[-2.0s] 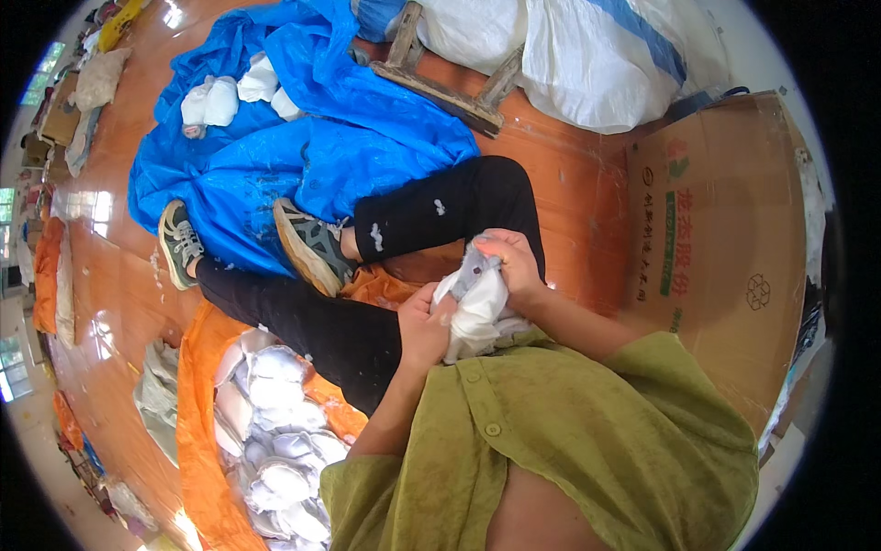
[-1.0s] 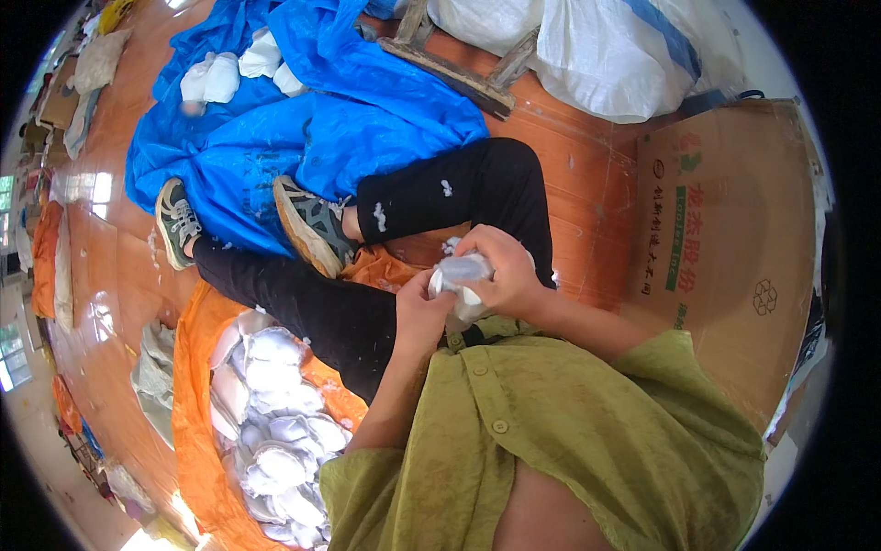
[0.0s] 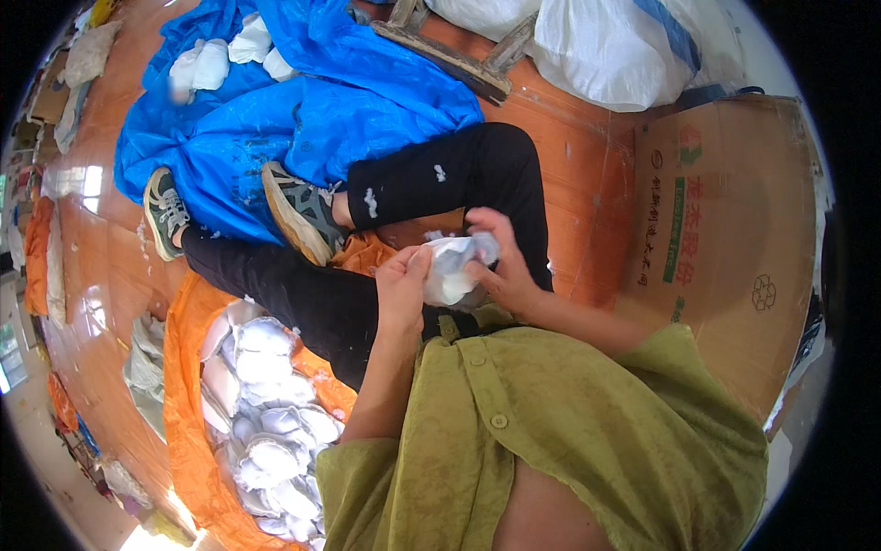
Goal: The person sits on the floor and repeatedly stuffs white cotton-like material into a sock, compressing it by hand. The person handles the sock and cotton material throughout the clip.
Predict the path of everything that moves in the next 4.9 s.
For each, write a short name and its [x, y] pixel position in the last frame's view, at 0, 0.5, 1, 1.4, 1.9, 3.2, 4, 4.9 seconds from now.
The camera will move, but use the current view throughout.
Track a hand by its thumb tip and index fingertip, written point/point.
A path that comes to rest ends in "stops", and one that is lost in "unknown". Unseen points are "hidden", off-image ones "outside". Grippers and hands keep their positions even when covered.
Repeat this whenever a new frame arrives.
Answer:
grey and white plush toy skin: [454, 267] [461, 297] [480, 293] [467, 300] [446, 268] [465, 294] [462, 292] [471, 266]
left hand: [423, 247]/[436, 249] [446, 269]/[449, 276] [458, 271]/[456, 272] [456, 302]/[450, 275] [432, 273]/[407, 261] [450, 278]/[440, 269] [443, 261]/[445, 254] [451, 261]/[443, 240]
right hand: [465, 266]/[474, 219] [464, 293]/[469, 276] [476, 252]/[482, 261] [467, 277]/[475, 284] [455, 279]/[459, 243] [472, 313]/[449, 267] [461, 274]/[464, 267] [459, 209]/[468, 221]

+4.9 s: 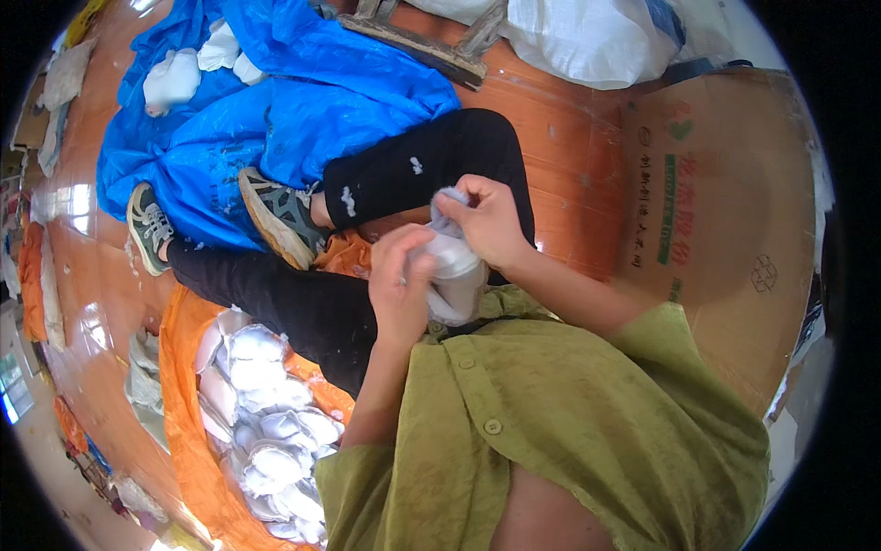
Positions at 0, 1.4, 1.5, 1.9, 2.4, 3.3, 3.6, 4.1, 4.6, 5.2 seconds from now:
grey and white plush toy skin: [453, 262] [428, 258] [426, 258] [424, 256] [425, 256] [440, 264] [433, 259] [431, 262] [442, 260] [428, 258]
left hand: [431, 258]/[421, 237] [413, 268]/[409, 245] [413, 264]/[407, 244] [427, 264]/[403, 242] [428, 264]/[407, 235] [439, 264]/[425, 248] [435, 257]/[420, 241] [421, 252]/[418, 249] [449, 262]/[427, 242] [438, 265]/[417, 238]
right hand: [437, 202]/[447, 214] [431, 249]/[429, 225] [430, 252]/[426, 224] [437, 250]/[431, 231] [437, 250]/[434, 232] [439, 260]/[446, 252] [439, 256]/[444, 247] [441, 272]/[444, 253] [452, 253]/[454, 244] [448, 253]/[443, 241]

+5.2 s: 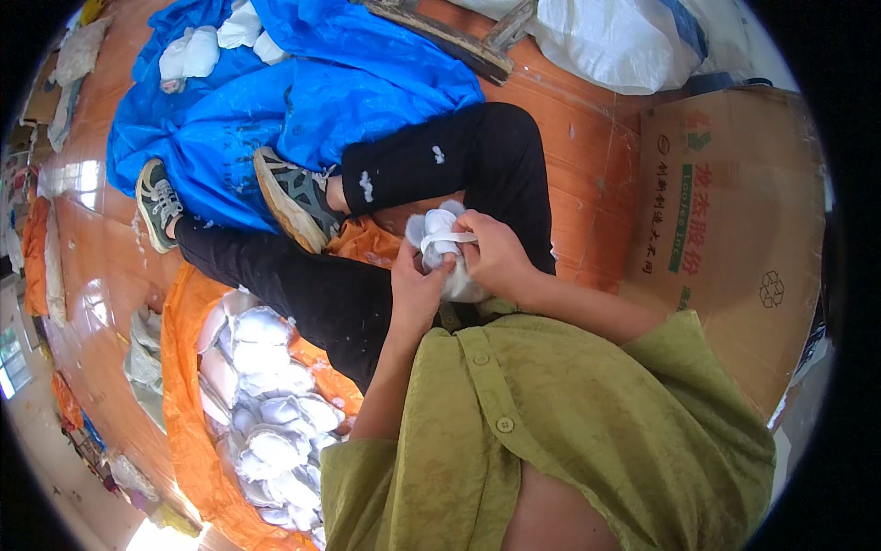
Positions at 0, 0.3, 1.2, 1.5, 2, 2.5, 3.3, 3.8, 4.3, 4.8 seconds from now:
grey and white plush toy skin: [445, 248] [440, 242] [424, 227] [433, 243] [450, 263] [465, 266] [413, 222] [402, 213] [413, 220] [402, 211]
left hand: [454, 256]/[434, 227] [442, 252]/[436, 234] [436, 236]/[417, 231] [437, 248]/[427, 227] [465, 274]/[462, 241] [497, 267]/[481, 254] [418, 239]/[428, 224] [407, 219]/[399, 220] [420, 230]/[411, 233] [403, 222]/[406, 201]
right hand: [465, 244]/[461, 232] [456, 259]/[453, 245] [433, 228]/[443, 176] [422, 201]/[425, 212] [428, 227]/[424, 221] [418, 222]/[415, 233] [438, 235]/[425, 199] [430, 223]/[422, 197] [428, 215]/[424, 199] [424, 208]/[425, 201]

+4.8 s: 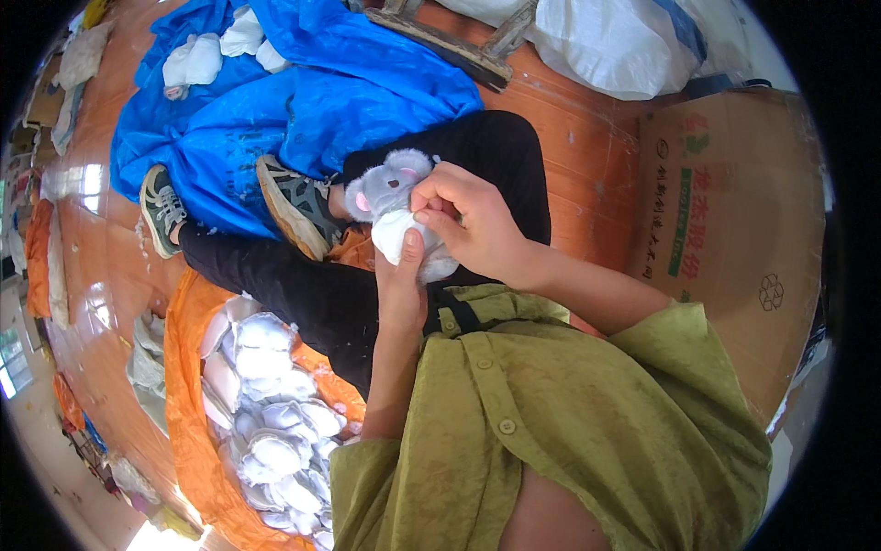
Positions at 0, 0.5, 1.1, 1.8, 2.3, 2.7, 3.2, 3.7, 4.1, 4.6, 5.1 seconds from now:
grey and white plush toy skin: [401, 219] [407, 226] [409, 228] [431, 239] [408, 224] [406, 221] [408, 233] [416, 242] [421, 240] [418, 232] [428, 239]
left hand: [401, 230]/[406, 209] [401, 225]/[406, 217] [394, 227]/[403, 217] [452, 252]/[382, 200] [408, 230]/[391, 227] [404, 226]/[378, 216] [402, 221]/[397, 222] [402, 230]/[386, 238] [406, 236]/[392, 229] [401, 230]/[391, 227] [409, 240]/[399, 233]
right hand: [422, 216]/[423, 209] [423, 217]/[423, 215] [428, 225]/[425, 214] [415, 192]/[441, 195] [418, 213]/[418, 193] [413, 220]/[409, 189] [421, 239]/[416, 221] [422, 231]/[426, 219] [430, 216]/[435, 206] [430, 226]/[427, 218] [437, 213]/[436, 207]

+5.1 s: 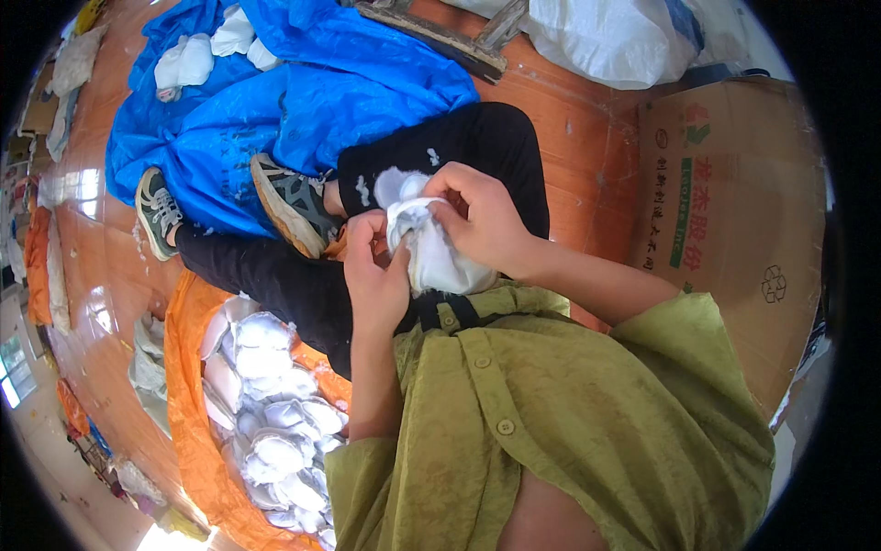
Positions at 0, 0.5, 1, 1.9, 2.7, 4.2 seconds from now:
grey and white plush toy skin: [425, 234] [425, 229] [414, 231] [412, 239] [427, 241] [440, 205]
left hand: [405, 235]/[395, 229] [411, 225]/[395, 220] [389, 221]/[378, 228] [441, 258]/[434, 234] [454, 257]/[427, 251] [469, 258]/[472, 248]
right hand: [433, 207]/[432, 201] [434, 204]/[432, 199] [418, 244]/[418, 243] [453, 224]/[430, 183] [417, 247]/[417, 205] [440, 186]/[465, 181]

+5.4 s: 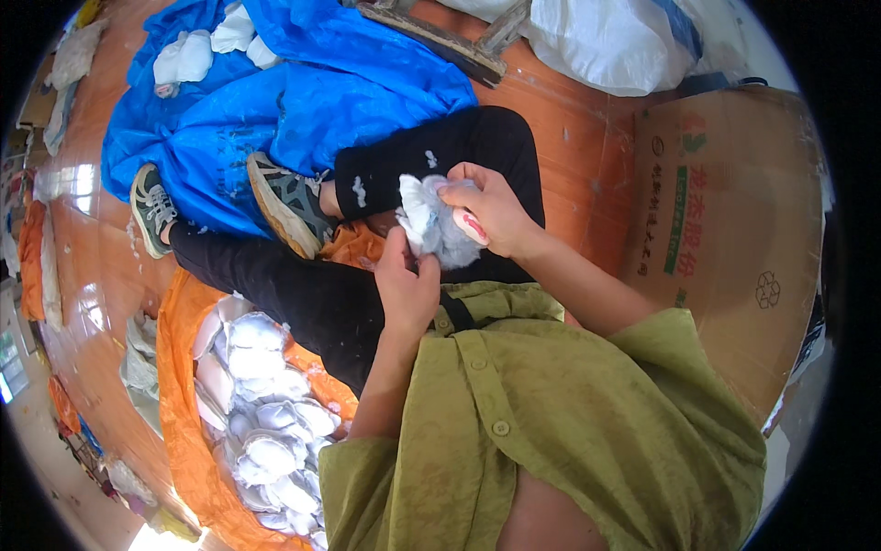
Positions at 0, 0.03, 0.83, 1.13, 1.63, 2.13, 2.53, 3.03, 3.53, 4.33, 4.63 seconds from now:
grey and white plush toy skin: [439, 220] [437, 218] [442, 219] [441, 221] [443, 220] [405, 229] [419, 236] [439, 249] [441, 242] [460, 260] [457, 249]
left hand: [426, 253]/[420, 226] [424, 250]/[414, 224] [428, 247]/[429, 242] [436, 248]/[438, 231] [421, 242]/[394, 210] [404, 239]/[374, 229] [413, 247]/[390, 230] [416, 248]/[404, 228] [431, 244]/[416, 234] [435, 251]/[441, 245] [438, 252]/[441, 230]
right hand: [438, 189]/[449, 189] [439, 189]/[450, 189] [442, 190]/[461, 185] [443, 176]/[437, 179] [450, 187]/[429, 197] [433, 211]/[446, 207] [428, 249]/[464, 251] [462, 242]/[485, 262] [441, 252]/[474, 255] [462, 293]/[482, 282] [463, 272]/[478, 264]

